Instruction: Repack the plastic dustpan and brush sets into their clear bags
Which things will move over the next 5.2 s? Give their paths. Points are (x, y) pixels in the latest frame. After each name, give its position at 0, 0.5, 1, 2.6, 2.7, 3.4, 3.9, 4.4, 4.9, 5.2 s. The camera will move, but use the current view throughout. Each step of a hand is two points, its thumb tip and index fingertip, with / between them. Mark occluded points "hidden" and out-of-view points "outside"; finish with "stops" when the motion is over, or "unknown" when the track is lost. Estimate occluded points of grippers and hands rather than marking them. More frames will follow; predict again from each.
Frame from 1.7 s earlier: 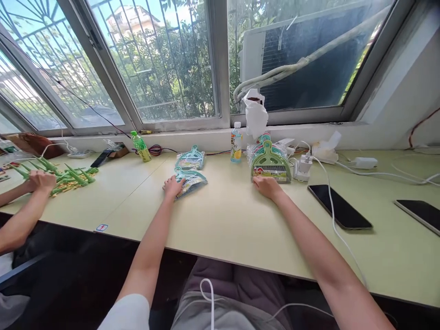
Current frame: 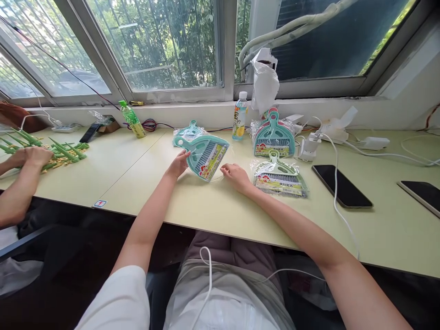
green dustpan and brush set in clear bag: (278, 178) (278, 178) (278, 178) (278, 178) (278, 175) (277, 138) (272, 145) (276, 160) (273, 134) (274, 127)
teal dustpan and brush set: (205, 154) (214, 164) (223, 161) (203, 179) stops
clear plastic bag: (205, 155) (210, 164) (177, 150) (170, 154) stops
colorful paper label card: (212, 160) (222, 167) (228, 162) (234, 151) stops
left hand: (192, 152)/(192, 151) (200, 172)/(202, 166) (168, 158)/(164, 153) (199, 156)/(201, 157) stops
right hand: (221, 169)/(221, 172) (226, 164)/(230, 169) (233, 159)/(236, 165) (281, 161)/(283, 157) (285, 168)/(284, 163) (288, 127)/(293, 125) (280, 138)/(284, 127) (282, 176)/(281, 158) (278, 151)/(269, 141) (277, 145)/(270, 134)

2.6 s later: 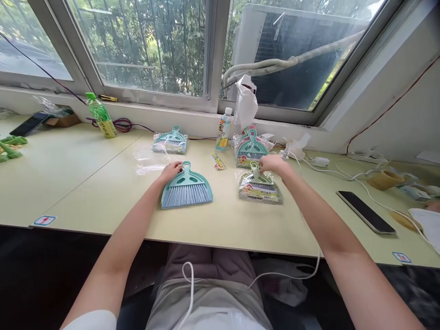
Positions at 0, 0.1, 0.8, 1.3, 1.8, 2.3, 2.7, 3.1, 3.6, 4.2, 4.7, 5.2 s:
green dustpan and brush set in clear bag: (259, 186) (259, 186) (257, 152) (254, 159) (258, 172) (254, 149) (255, 143) (254, 147) (253, 148) (252, 147) (261, 147) (204, 136)
teal dustpan and brush set in clear bag: (252, 148) (252, 148) (252, 148) (252, 148) (252, 148) (252, 148) (252, 148) (252, 148) (252, 148) (255, 135) (263, 134) (211, 128)
left hand: (183, 164)/(185, 165) (183, 165)/(185, 165) (184, 165)/(186, 166) (184, 165)/(186, 166) (185, 166)/(186, 167) (184, 166)/(186, 167) (184, 166)/(186, 167) (186, 166)/(187, 165) (174, 142)/(175, 132) (246, 145)/(236, 139) (250, 153)/(250, 138) (189, 138)/(184, 132)
right hand: (260, 173)/(261, 169) (263, 180)/(262, 175) (265, 144)/(268, 142) (260, 153)/(262, 144) (262, 187)/(260, 171) (257, 164)/(249, 154) (256, 158)/(250, 148) (256, 161)/(254, 151) (254, 158)/(266, 146) (252, 156)/(267, 146) (254, 155)/(274, 147) (244, 166)/(241, 156)

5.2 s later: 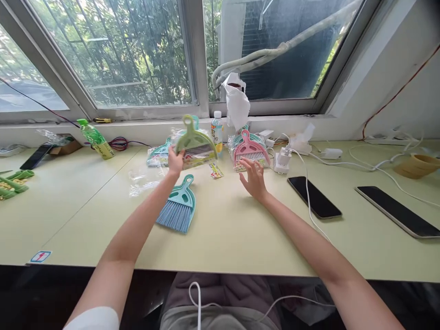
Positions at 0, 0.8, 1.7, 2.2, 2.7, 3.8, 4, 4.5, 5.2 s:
green dustpan and brush set in clear bag: (195, 146) (197, 156) stops
teal dustpan and brush set: (177, 208) (177, 208) (177, 208) (177, 208) (177, 208) (171, 197) (181, 181) (212, 192) (216, 192)
colorful paper label card: (215, 170) (215, 170) (215, 170) (215, 170) (215, 170) (221, 210) (225, 208) (232, 208) (224, 193)
pink dustpan and brush set in clear bag: (250, 152) (250, 152) (250, 146) (249, 150) (250, 153) (253, 165) stops
left hand: (180, 149)/(175, 144) (189, 147)/(185, 142) (175, 167)/(179, 165) (175, 169)/(179, 167) (177, 169)/(181, 168) (180, 169)/(178, 172) (169, 158)/(168, 161) (207, 185)/(196, 169) (214, 188)/(205, 170)
right hand: (242, 172)/(237, 162) (248, 174)/(245, 172) (246, 159)/(246, 158) (247, 161)/(246, 160) (246, 161)/(248, 154) (211, 206)/(208, 190) (218, 200)/(213, 192) (229, 193)/(224, 185) (228, 180)/(230, 178)

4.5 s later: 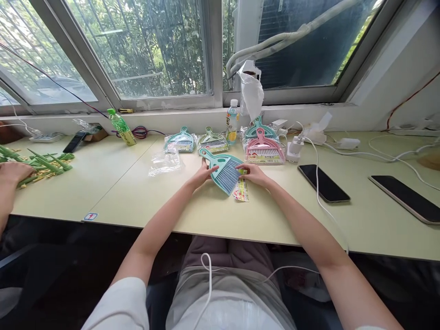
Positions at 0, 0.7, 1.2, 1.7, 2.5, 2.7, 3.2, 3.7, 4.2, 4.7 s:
teal dustpan and brush set: (225, 171) (228, 171) (229, 168) (230, 161) (225, 157) (226, 156) (224, 163) (222, 164) (223, 166) (228, 162)
clear plastic bag: (165, 163) (165, 163) (165, 163) (165, 163) (165, 163) (165, 163) (165, 164) (177, 167) (165, 170) (195, 159)
colorful paper label card: (241, 190) (235, 176) (238, 174) (238, 167) (236, 161) (236, 160) (234, 164) (230, 165) (231, 166) (237, 163)
left hand: (220, 167)/(210, 154) (226, 170)/(218, 154) (233, 176)/(221, 156) (231, 170)/(225, 159) (230, 169)/(220, 158) (229, 169)/(221, 155) (178, 158)/(166, 151) (200, 171)/(203, 167) (188, 174)/(191, 160) (201, 172)/(213, 166)
right hand: (239, 176)/(235, 169) (239, 164)/(241, 162) (240, 163)/(242, 159) (242, 157)/(241, 156) (236, 161)/(235, 162) (237, 161)/(236, 161) (235, 163)/(235, 167) (233, 165)/(233, 168) (234, 166)/(234, 168) (239, 163)/(239, 165)

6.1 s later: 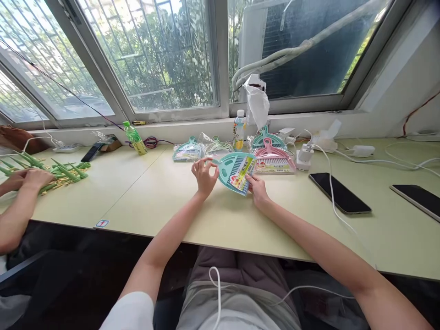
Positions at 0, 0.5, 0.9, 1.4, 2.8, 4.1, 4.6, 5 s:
teal dustpan and brush set: (235, 171) (242, 166) (243, 165) (239, 166) (240, 164) (238, 166) (243, 168) (238, 167)
clear plastic bag: (213, 149) (215, 148) (217, 147) (222, 151) (227, 153) (227, 151) (234, 148) (234, 146)
colorful paper label card: (241, 173) (250, 169) (251, 168) (246, 170) (247, 170) (245, 172) (247, 177) (243, 174)
left hand: (216, 168)/(216, 168) (203, 161)/(198, 155) (216, 164)/(209, 152) (231, 179)/(234, 174) (243, 179)/(227, 166) (239, 181)/(232, 173) (239, 184)/(233, 171) (234, 181)/(229, 171)
right hand: (244, 174)/(244, 176) (251, 171)/(251, 172) (252, 169)/(252, 171) (249, 171)/(247, 172) (248, 171)/(248, 174) (247, 172)/(246, 172) (256, 165)/(256, 169) (250, 167)/(249, 166)

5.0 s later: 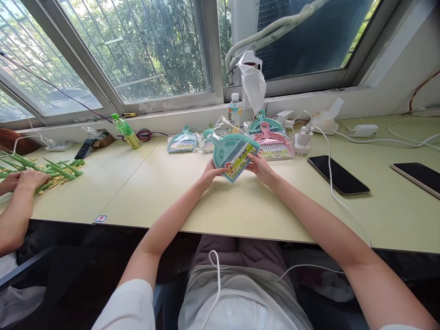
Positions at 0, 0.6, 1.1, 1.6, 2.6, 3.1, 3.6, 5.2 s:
clear plastic bag: (227, 132) (232, 133) (234, 133) (238, 142) (238, 157) (238, 157) (237, 157) (228, 161)
colorful paper label card: (239, 161) (240, 159) (239, 155) (244, 156) (241, 159) (240, 159) (240, 158) (229, 165)
left hand: (229, 169)/(225, 159) (233, 167)/(237, 164) (237, 167)/(241, 164) (238, 167)/(237, 162) (232, 167)/(230, 162) (231, 167)/(230, 162) (229, 167)/(228, 161) (218, 167)/(223, 167)

